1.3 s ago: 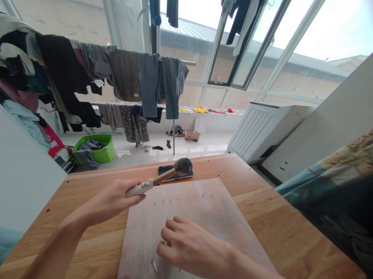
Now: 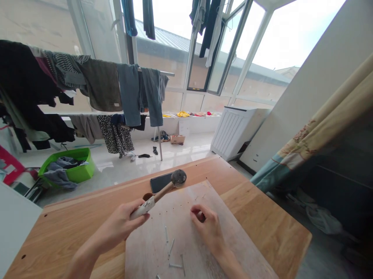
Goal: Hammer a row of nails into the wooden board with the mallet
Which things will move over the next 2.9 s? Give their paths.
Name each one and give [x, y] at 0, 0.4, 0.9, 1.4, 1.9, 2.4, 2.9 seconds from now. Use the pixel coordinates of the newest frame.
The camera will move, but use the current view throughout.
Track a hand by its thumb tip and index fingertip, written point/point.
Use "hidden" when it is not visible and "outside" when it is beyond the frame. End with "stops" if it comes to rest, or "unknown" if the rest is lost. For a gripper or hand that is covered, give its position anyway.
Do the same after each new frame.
rubber mallet with white grip: [160, 194] [165, 196] [169, 199] [174, 207] [173, 212] [157, 216] [144, 224]
steel nail: [192, 211] [190, 204] stops
left hand: [150, 214]/[145, 217] [156, 215]/[150, 220] [160, 217]/[151, 225] [166, 228]/[158, 236] [165, 235]/[158, 244] [151, 243]/[142, 254] [140, 255]/[134, 262]
right hand: [192, 212]/[190, 214] [190, 203]/[191, 198] [192, 200]/[193, 194] [191, 203]/[193, 190] [192, 204]/[193, 188] [194, 207]/[196, 191] [168, 257]/[170, 261]

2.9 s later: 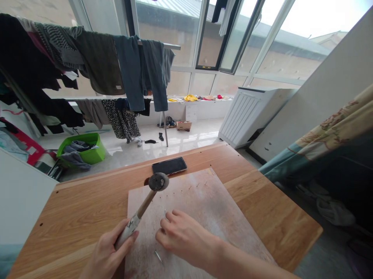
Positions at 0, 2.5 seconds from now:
right hand: [166, 237]/[167, 241] [186, 192]/[183, 180]

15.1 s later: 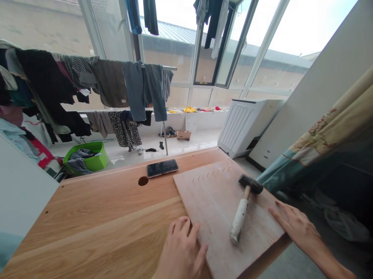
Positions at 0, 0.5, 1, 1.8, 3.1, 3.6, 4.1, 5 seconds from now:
rubber mallet with white grip: [244, 201] [244, 201] [244, 201] [244, 201] [244, 201] [244, 201] [244, 201] [201, 235]
pale wooden board: [228, 209] [215, 214] [177, 225] [174, 224] [174, 224] [121, 246] [115, 255] [177, 222]
left hand: [202, 243]/[200, 227] [175, 243]/[179, 234] [117, 240]/[117, 231] [147, 194]/[150, 193] [104, 256]/[106, 239] unknown

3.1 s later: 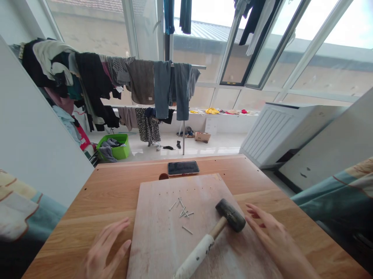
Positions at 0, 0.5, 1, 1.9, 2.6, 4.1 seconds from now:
rubber mallet with white grip: [211, 236] [211, 236] [211, 236] [231, 243] [250, 235] [241, 208]
pale wooden board: [192, 229] [140, 234] [135, 240] [192, 225] stops
right hand: [246, 213]/[242, 204] [201, 243]/[195, 217] [198, 249]/[192, 224] [221, 238]/[222, 243] [240, 228]/[240, 214] [237, 198]/[229, 192]

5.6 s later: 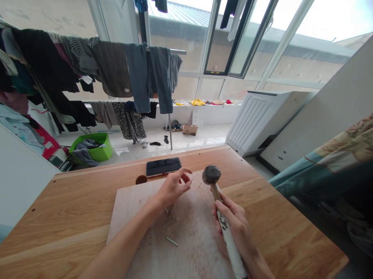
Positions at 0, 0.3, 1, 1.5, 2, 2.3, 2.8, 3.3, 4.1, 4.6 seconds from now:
rubber mallet with white grip: [220, 211] [217, 211] [214, 213] [208, 216] [212, 212] [211, 212] [212, 211] [212, 212] [205, 212] [199, 215]
left hand: [190, 185]/[194, 180] [192, 185]/[197, 186] [191, 188]/[197, 179] [188, 188]/[196, 179] [167, 200]/[167, 192] [167, 203]/[178, 200] [165, 203]/[172, 203] [181, 189]/[185, 189] [179, 192]/[187, 182] [180, 193]/[187, 177]
right hand: [215, 199]/[209, 198] [212, 200]/[208, 204] [210, 203]/[202, 196] [204, 204]/[202, 217] [207, 201]/[204, 210] [206, 202]/[202, 204] [207, 201]/[202, 201] [207, 200]/[206, 214] [200, 201]/[193, 200] [195, 207]/[189, 200]

